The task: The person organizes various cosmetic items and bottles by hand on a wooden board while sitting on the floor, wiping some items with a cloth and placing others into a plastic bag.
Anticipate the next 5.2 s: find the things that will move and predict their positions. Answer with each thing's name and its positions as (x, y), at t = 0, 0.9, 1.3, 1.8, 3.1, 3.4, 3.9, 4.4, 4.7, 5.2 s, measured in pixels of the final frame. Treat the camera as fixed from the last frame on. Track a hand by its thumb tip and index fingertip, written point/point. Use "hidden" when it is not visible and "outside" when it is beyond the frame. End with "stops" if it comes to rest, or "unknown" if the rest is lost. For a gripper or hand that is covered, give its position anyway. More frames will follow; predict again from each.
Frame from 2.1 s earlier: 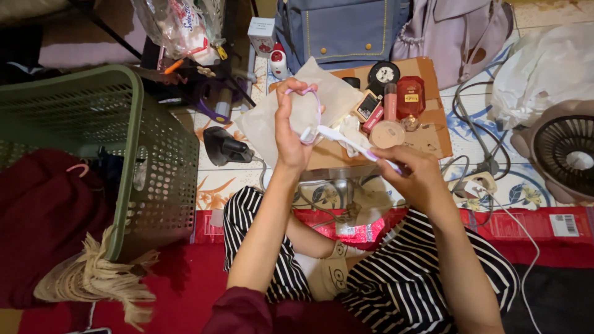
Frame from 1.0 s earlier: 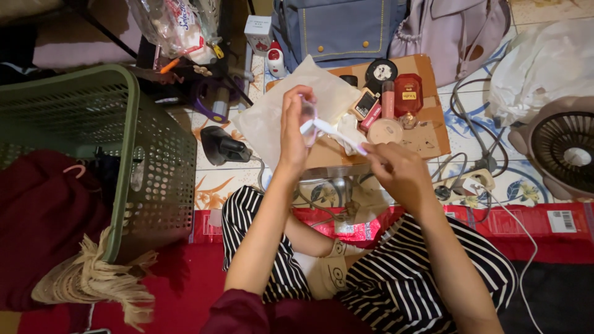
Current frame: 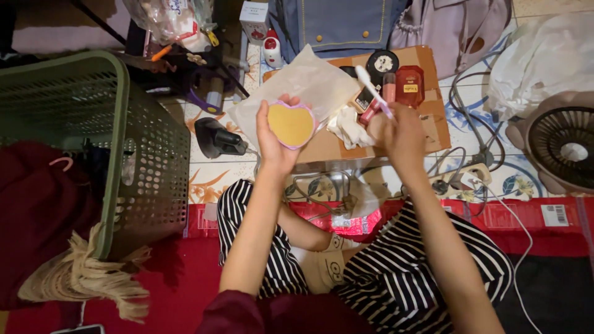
pink compact mirror: (291, 124) (348, 143) (350, 129) (353, 135) (344, 126) (360, 129) (385, 134) (356, 122) (358, 134) (347, 147)
white wiping cloth: (349, 127) (362, 111) (369, 123) (362, 127) (356, 153) (372, 129) (433, 113) (348, 142) (369, 137) (370, 152)
left hand: (263, 103)/(286, 97) (339, 108)/(361, 110) (342, 94)/(366, 85) (345, 102)/(361, 92) (337, 108)/(352, 91) (355, 119)/(367, 99) (375, 140)/(377, 122) (337, 123)/(347, 119) (353, 135)/(356, 126) (324, 133)/(321, 122)
right hand: (386, 125)/(389, 108) (359, 125)/(358, 112) (380, 137)/(371, 127) (368, 147)/(355, 125) (352, 161)/(347, 146) (357, 155)/(368, 123) (412, 114)/(414, 112) (342, 155)/(338, 135) (375, 145)/(369, 133) (356, 145)/(359, 145)

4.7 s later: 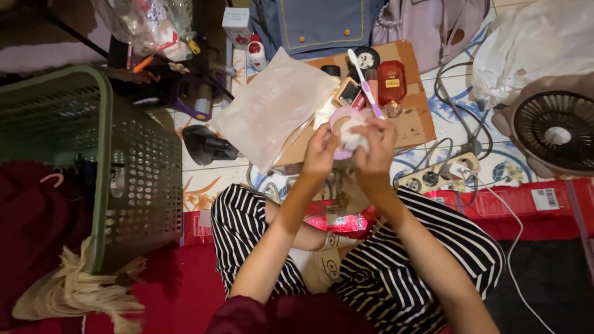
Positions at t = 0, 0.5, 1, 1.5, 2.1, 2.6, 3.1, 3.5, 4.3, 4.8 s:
pink compact mirror: (345, 132) (335, 146) (318, 139) (328, 121) (310, 123) (291, 117) stops
white and purple toothbrush: (366, 86) (366, 86) (366, 86) (366, 86) (366, 86) (366, 86) (366, 86) (366, 86) (362, 90) (466, 105)
white wiping cloth: (353, 135) (360, 149) (338, 137) (356, 128) (323, 114) (329, 119) (335, 119) (374, 121) (376, 121) (465, 125)
frosted plastic zip bag: (274, 107) (274, 107) (273, 98) (281, 96) (282, 98) (291, 102) (289, 101) (283, 98) (293, 105) (293, 105)
cream tube with black cap: (327, 100) (327, 100) (327, 100) (327, 100) (327, 100) (333, 103) (340, 107) (345, 110) (332, 138) (333, 132)
left hand: (339, 133)/(342, 124) (311, 134)/(307, 123) (286, 121)/(284, 120) (294, 116)/(293, 115) (293, 118)/(292, 114) (298, 128)/(297, 121) (304, 136)/(303, 126) (316, 121)/(293, 97) (334, 152)/(332, 151) (328, 143)/(329, 142)
right hand: (361, 142)/(354, 130) (343, 143)/(346, 143) (320, 131)/(327, 133) (332, 123)/(345, 123) (313, 123)/(321, 112) (318, 126)/(344, 113) (324, 124)/(350, 118) (361, 137)/(366, 118) (375, 130)/(384, 118) (457, 129)/(465, 130)

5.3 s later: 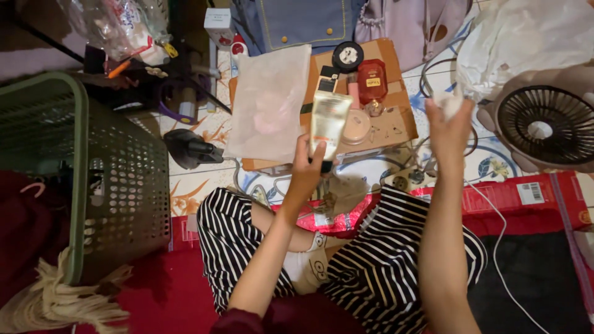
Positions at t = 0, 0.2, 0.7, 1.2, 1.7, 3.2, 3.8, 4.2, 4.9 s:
white and purple toothbrush: (429, 124) (423, 133) (410, 153) stops
white wiping cloth: (449, 104) (342, 130) (379, 105) hidden hidden (330, 140) (366, 131) (390, 126) (367, 147)
cream tube with black cap: (328, 128) (346, 149) (361, 136) (326, 101) (315, 95) (332, 132) (339, 142) (353, 142) (359, 116)
left hand: (328, 143)/(323, 135) (353, 152)/(347, 140) (353, 151)/(349, 142) (294, 124)/(323, 115) (302, 112)/(311, 105) (311, 121)/(341, 127) (323, 127)/(347, 133) (350, 125)/(348, 130) (343, 147)/(334, 134)
right hand: (430, 104)/(446, 108) (367, 116)/(371, 108) (378, 110)/(376, 99) (321, 143)/(318, 127) (326, 155)/(312, 137) (332, 147)/(326, 127) (332, 140)/(322, 113) (398, 112)/(386, 96) (348, 126)/(350, 130)

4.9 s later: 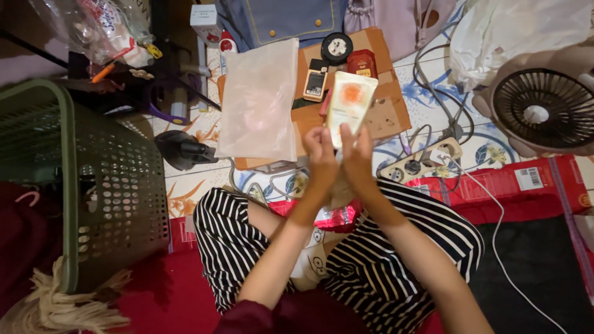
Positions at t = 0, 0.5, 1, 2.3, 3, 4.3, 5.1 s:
white wiping cloth: (358, 143) (343, 159) (309, 131) (311, 124) (303, 121) (300, 121) (327, 153)
cream tube with black cap: (349, 111) (347, 111) (288, 97) (256, 88) stops
foundation bottle with black cap: (316, 81) (316, 81) (316, 81) (299, 117) hidden hidden (294, 141)
left hand: (336, 144)/(326, 131) (296, 112)/(279, 103) (281, 104)/(277, 107) (286, 88)/(296, 83) (305, 119)/(323, 123) (276, 106)/(309, 104) (263, 129)/(294, 109)
right hand: (337, 122)/(340, 127) (349, 120)/(349, 126) (296, 97)/(305, 92) (299, 133)/(304, 105) (293, 162)/(298, 126) (298, 153)/(292, 138) (306, 153)/(312, 139)

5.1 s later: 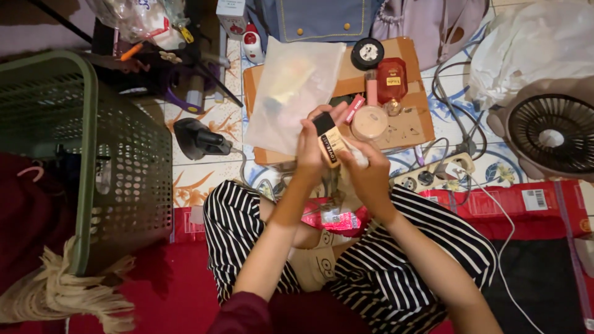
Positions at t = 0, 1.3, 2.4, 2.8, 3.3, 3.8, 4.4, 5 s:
white wiping cloth: (357, 156) (357, 151) (373, 118) (355, 112) (381, 120) (361, 134) (335, 154) (366, 144)
foundation bottle with black cap: (329, 140) (338, 152) (340, 107) (313, 117) (282, 129) stops
round beige powder jar: (369, 123) (369, 123) hidden hidden (365, 124) (347, 151) (327, 145) (352, 153)
left hand: (300, 125)/(330, 108) (322, 121)/(322, 122) (312, 106)/(311, 107) (317, 116)/(317, 113) (340, 123)/(333, 110) (352, 130)/(358, 130) (330, 114)/(345, 120) (355, 129)/(371, 136)
right hand: (336, 153)/(344, 140) (350, 148)/(351, 132) (354, 111)/(366, 104) (344, 110)/(350, 105) (352, 138)/(376, 109) (356, 144)/(365, 114) (343, 158)/(332, 143) (364, 138)/(357, 125)

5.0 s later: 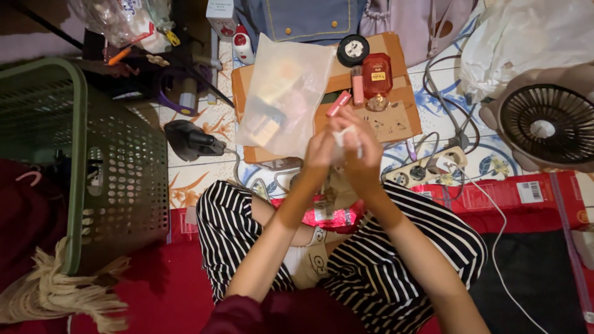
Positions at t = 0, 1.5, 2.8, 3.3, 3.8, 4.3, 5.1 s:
white wiping cloth: (346, 139) (323, 148) (338, 140) (350, 134) (356, 120) (331, 86) (368, 120)
round beige powder jar: (334, 148) hidden (330, 154) (331, 140) (332, 108) (271, 59) (271, 59)
left hand: (335, 124)/(353, 131) (316, 143)/(337, 150) (307, 126)/(319, 125) (307, 115)/(302, 112) (299, 104)/(296, 104) (303, 113)/(299, 105) (329, 106)/(326, 89)
right hand: (344, 134)/(337, 120) (312, 150)/(316, 138) (330, 137)/(326, 131) (330, 135)/(343, 125) (348, 101)/(358, 96) (330, 89)/(324, 77) (347, 118)/(346, 98)

